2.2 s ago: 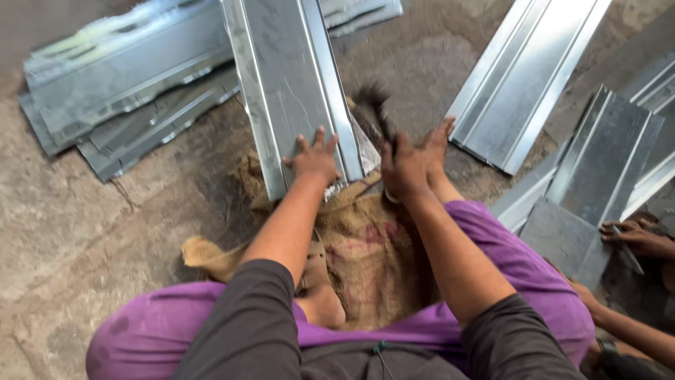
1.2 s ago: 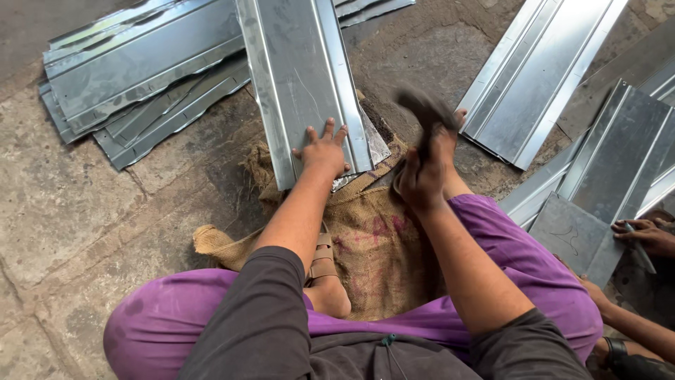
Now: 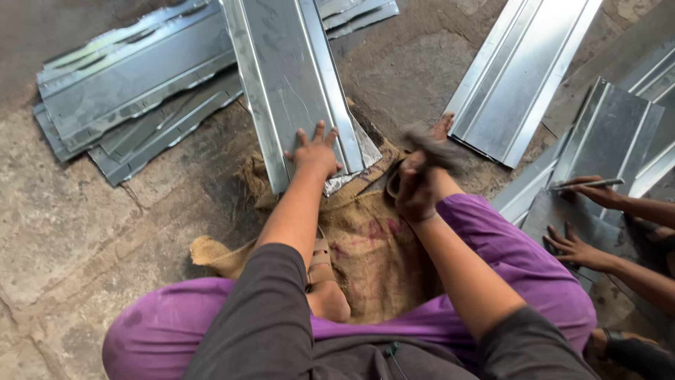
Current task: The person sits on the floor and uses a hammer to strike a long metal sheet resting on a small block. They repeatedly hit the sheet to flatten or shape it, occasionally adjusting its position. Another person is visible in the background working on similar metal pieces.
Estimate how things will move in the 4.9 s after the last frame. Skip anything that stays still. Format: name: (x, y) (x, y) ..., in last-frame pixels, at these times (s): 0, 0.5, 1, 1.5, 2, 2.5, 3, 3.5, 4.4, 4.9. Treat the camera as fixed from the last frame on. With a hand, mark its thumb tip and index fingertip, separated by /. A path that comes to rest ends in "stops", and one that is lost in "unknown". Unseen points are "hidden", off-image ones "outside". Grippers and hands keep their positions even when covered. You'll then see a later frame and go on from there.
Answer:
ball-peen hammer: (424, 169) (384, 167) (385, 169) (401, 169) (393, 167) (386, 164) (397, 155) (382, 171) (352, 164) (371, 165)
long ribbed metal sheet: (291, 79) (289, 76) (286, 83) (291, 85) (292, 79) (290, 76) (312, 85) (320, 89) (337, 90) (341, 87)
left hand: (343, 167)/(335, 125) (340, 164)/(335, 123) (339, 162)/(333, 120) (341, 164)/(334, 123) (344, 166)/(337, 124) (262, 138)/(245, 143) (291, 135)/(281, 147) (295, 110)/(285, 119) (300, 105)/(295, 111) (302, 102)/(297, 107)
right hand: (407, 162)/(412, 148) (386, 172)/(394, 162) (390, 188)/(397, 180) (397, 186)/(404, 165) (393, 182)/(398, 161) (391, 181)/(395, 167) (396, 180)/(402, 166) (386, 190)/(391, 176) (361, 181)/(360, 164) (364, 190)/(360, 172)

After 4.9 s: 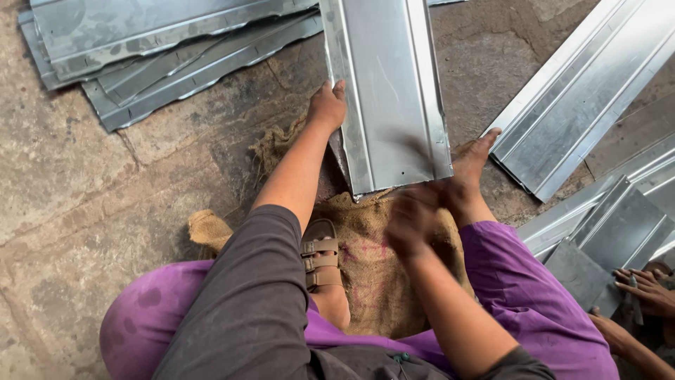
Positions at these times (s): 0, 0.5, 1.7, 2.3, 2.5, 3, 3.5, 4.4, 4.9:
ball-peen hammer: (413, 174) (458, 206) (372, 173) (384, 159) (522, 208) (538, 230) (542, 240) (467, 190) (494, 204)
right hand: (399, 198)/(399, 179) (417, 207)/(417, 187) (380, 193)/(384, 169) (395, 188)/(400, 166) (425, 211)/(440, 189) (433, 211)/(443, 185) (429, 228)/(433, 210) (444, 233)/(443, 218) (451, 239)/(465, 214)

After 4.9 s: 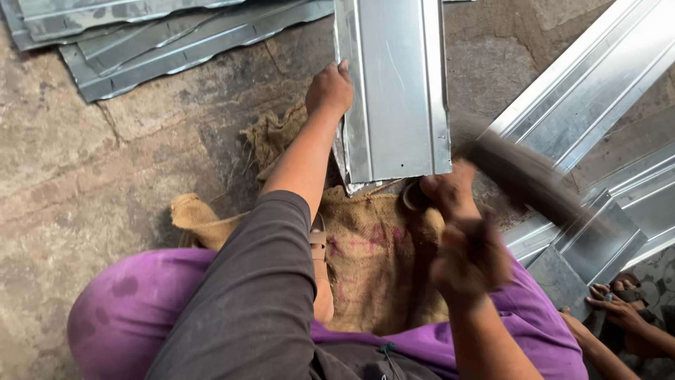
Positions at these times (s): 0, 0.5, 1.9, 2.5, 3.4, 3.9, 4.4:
ball-peen hammer: (498, 209) (517, 223) (428, 227) (384, 177) (386, 188) (410, 236) (386, 276)
long ribbed metal sheet: (392, 69) (394, 68) (396, 72) (392, 70) (395, 71) (384, 54) (403, 52)
left hand: (346, 60)/(339, 70) (345, 59)/(339, 70) (347, 62)/(342, 72) (346, 61)/(340, 70) (345, 63)/(339, 71) (322, 73)/(309, 70) (338, 178)/(308, 163)
right hand: (450, 240)/(467, 217) (461, 233)/(448, 225) (406, 231)/(414, 216) (395, 207)/(403, 185) (384, 210)/(393, 190) (391, 255)/(392, 251) (407, 214)/(407, 211)

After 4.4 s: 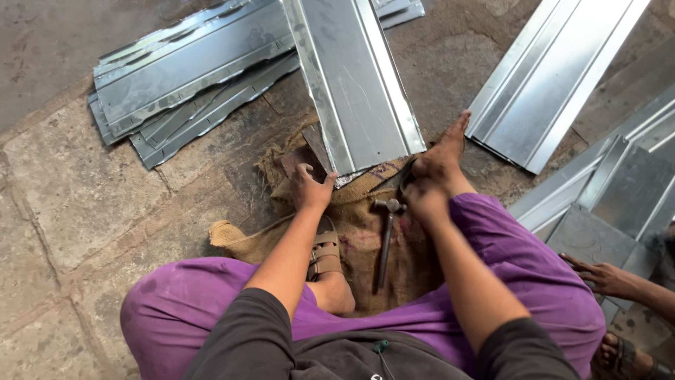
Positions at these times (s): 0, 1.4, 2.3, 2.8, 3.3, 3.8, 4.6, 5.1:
long ribbed metal sheet: (348, 63) (343, 88) (374, 90) (391, 91) (385, 92) (376, 90) (368, 95) (373, 100)
left hand: (334, 174)/(308, 169) (316, 172)/(310, 184) (284, 137)/(273, 156) (277, 116)/(266, 128) (286, 171)/(291, 184) (287, 159)/(287, 178) (251, 171)/(241, 183) (254, 170)/(246, 184)
right hand: (411, 194)/(413, 192) (401, 192)/(397, 192) (352, 213)/(347, 219) (313, 210)/(316, 219) (312, 208)/(312, 218) (408, 192)/(406, 194) (397, 235)/(401, 229) (385, 237)/(396, 231)

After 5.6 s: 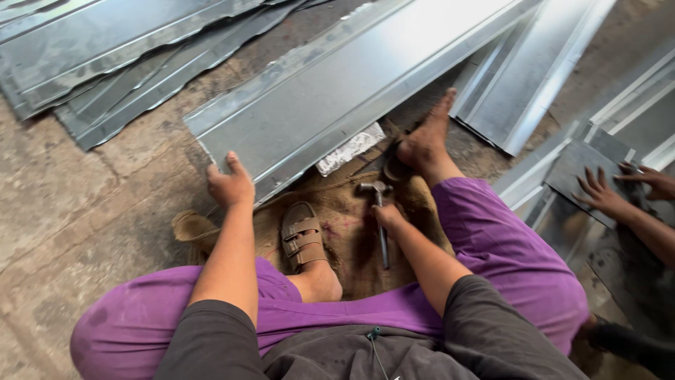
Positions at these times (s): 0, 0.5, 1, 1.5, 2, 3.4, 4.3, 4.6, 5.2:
ball-peen hammer: (381, 216) (400, 219) (613, 207) (339, 166) (350, 185) (395, 151) (397, 224) (366, 159) (400, 206)
long ribbed metal sheet: (364, 72) (383, 54) (376, 60) (369, 59) (383, 51) (387, 52) (378, 66) stops
right hand: (370, 209)/(375, 208) (388, 205)/(397, 213) (508, 145)/(507, 130) (384, 165)/(386, 158) (375, 166)/(380, 157) (393, 155)/(404, 137) (389, 176)/(382, 176) (386, 169)/(382, 171) (409, 175)/(398, 160)

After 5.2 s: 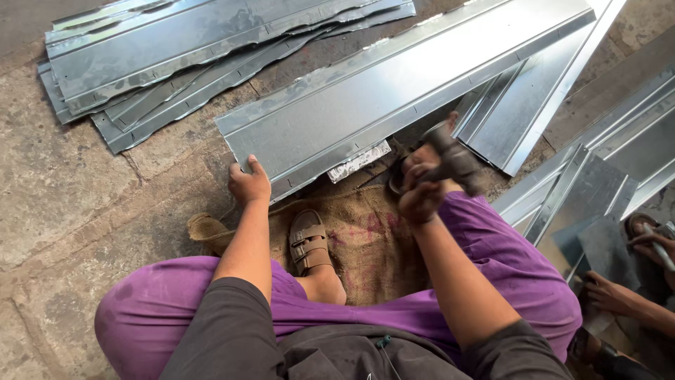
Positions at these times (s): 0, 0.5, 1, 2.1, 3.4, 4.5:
ball-peen hammer: (441, 171) (387, 154) (390, 166) (396, 164) (592, 121) (374, 177)
long ribbed metal sheet: (395, 87) (396, 86) (382, 88) (365, 115) (364, 110) (359, 113)
left hand: (251, 156)/(244, 166) (251, 154)/(241, 164) (238, 143)/(234, 161) (305, 193)/(295, 151) (286, 177)/(305, 149) (290, 177)/(305, 144)
right hand: (424, 178)/(413, 166) (394, 167)/(396, 177) (397, 176)/(397, 188) (399, 176)/(400, 189) (547, 176)/(526, 171) (380, 179)/(379, 183)

